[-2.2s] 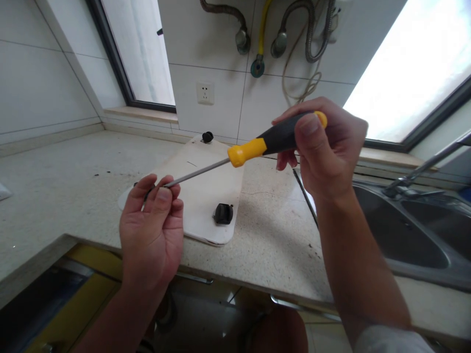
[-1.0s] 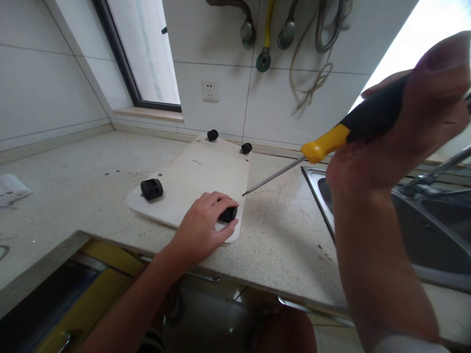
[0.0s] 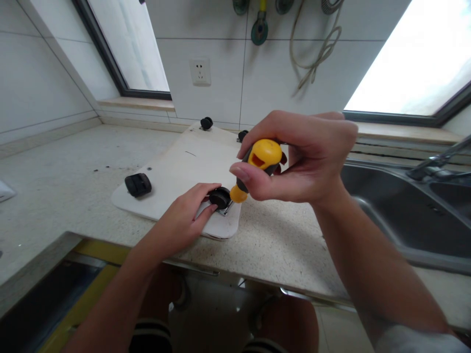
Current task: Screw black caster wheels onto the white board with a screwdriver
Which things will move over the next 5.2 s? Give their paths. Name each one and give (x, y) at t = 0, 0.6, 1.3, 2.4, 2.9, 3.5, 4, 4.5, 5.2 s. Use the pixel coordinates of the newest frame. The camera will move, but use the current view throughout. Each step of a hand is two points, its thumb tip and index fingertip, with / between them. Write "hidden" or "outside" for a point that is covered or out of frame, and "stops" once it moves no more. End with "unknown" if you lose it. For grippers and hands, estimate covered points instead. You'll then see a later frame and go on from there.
right hand: (223, 173)/(246, 164) (219, 171)/(240, 167) (227, 165)/(243, 166) (244, 175)/(240, 155) (239, 160)/(264, 157) (237, 177)/(245, 157) (231, 152)/(248, 158) (224, 168)/(252, 162) (244, 173)/(249, 161)

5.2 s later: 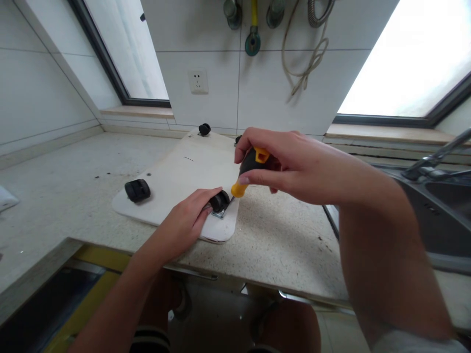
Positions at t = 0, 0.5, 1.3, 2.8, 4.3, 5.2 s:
yellow and black screwdriver: (244, 182) (245, 185) (246, 185) (240, 187) (232, 170) (219, 165)
left hand: (210, 206)/(223, 190) (211, 205)/(223, 190) (210, 207)/(223, 190) (211, 207)/(223, 191) (52, 172)/(70, 165) (96, 171)/(97, 177)
right hand: (235, 176)/(240, 165) (229, 165)/(249, 168) (239, 182)/(233, 165) (233, 181)/(234, 164) (224, 126)/(262, 154) (222, 124)/(249, 151)

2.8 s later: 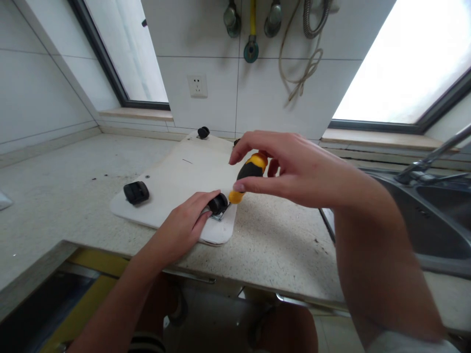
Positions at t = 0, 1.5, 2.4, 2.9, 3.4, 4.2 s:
yellow and black screwdriver: (240, 190) (232, 174) (220, 169) (231, 149) (245, 138) (236, 151)
small dark screw: hidden hidden (96, 178) (147, 203) (153, 207) (151, 212)
left hand: (210, 209)/(222, 194) (53, 174)/(70, 167) (94, 173)/(95, 179) (141, 203)/(141, 191) (158, 211)/(150, 202) (165, 207)/(162, 201)
right hand: (233, 185)/(233, 168) (225, 133)/(260, 159) (223, 130)/(248, 156) (271, 74)/(259, 129) (316, 37)/(285, 112) (296, 57)/(271, 108)

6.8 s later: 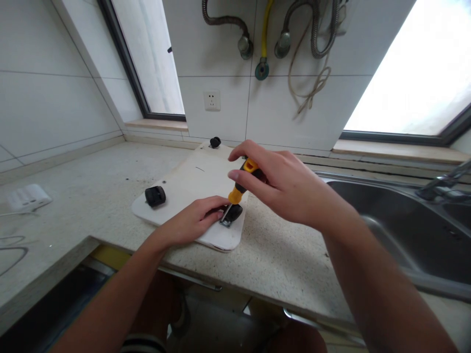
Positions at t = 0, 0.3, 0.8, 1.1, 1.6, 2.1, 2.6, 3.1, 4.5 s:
left hand: (224, 213)/(236, 206) (224, 213)/(236, 208) (224, 213)/(231, 215) (224, 213)/(234, 212) (223, 213)/(234, 210) (223, 212)/(233, 211) (222, 215)/(233, 212) (220, 216)/(231, 216) (222, 215)/(235, 210)
right hand: (228, 171)/(235, 165) (228, 181)/(220, 160) (225, 183)/(231, 170) (234, 186)/(225, 171) (227, 176)/(236, 168) (232, 188)/(232, 176) (229, 189)/(228, 182) (225, 184)/(235, 174) (230, 187)/(240, 176)

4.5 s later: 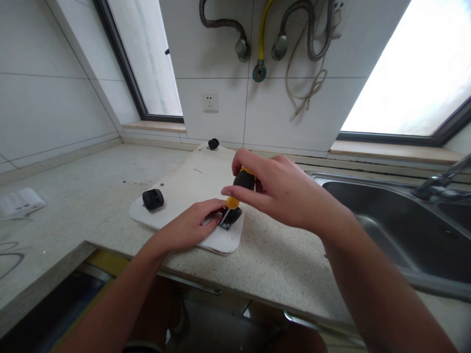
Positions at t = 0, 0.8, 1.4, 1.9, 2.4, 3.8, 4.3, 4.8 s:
right hand: (229, 189)/(239, 179) (234, 179)/(247, 180) (232, 193)/(232, 174) (223, 182)/(242, 176) (224, 181)/(243, 178) (214, 194)/(233, 183) (226, 187)/(236, 174) (223, 185)/(236, 173)

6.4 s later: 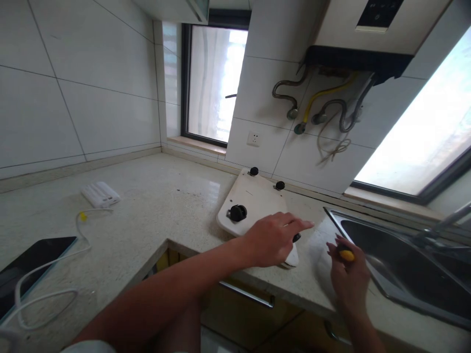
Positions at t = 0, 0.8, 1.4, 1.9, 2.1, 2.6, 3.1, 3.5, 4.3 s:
yellow and black screwdriver: (343, 251) (336, 253) (335, 249) (360, 302) (360, 339) (356, 347) (354, 351) (367, 336) (310, 190)
small dark screw: hidden hidden hidden hidden (269, 236) (275, 254) (277, 258) (281, 252) (294, 213)
left hand: (288, 236)/(309, 222) (180, 191)/(180, 190) (195, 181)/(186, 185) (255, 210)/(250, 205) (267, 236)/(269, 232) (273, 253)/(279, 252) (274, 257)/(280, 260) (275, 258)/(286, 235) (293, 276)/(301, 257)
right hand: (328, 245)/(336, 241) (322, 247)/(325, 242) (325, 245)/(325, 242) (397, 337)/(388, 326) outside outside outside outside (312, 166)/(317, 173)

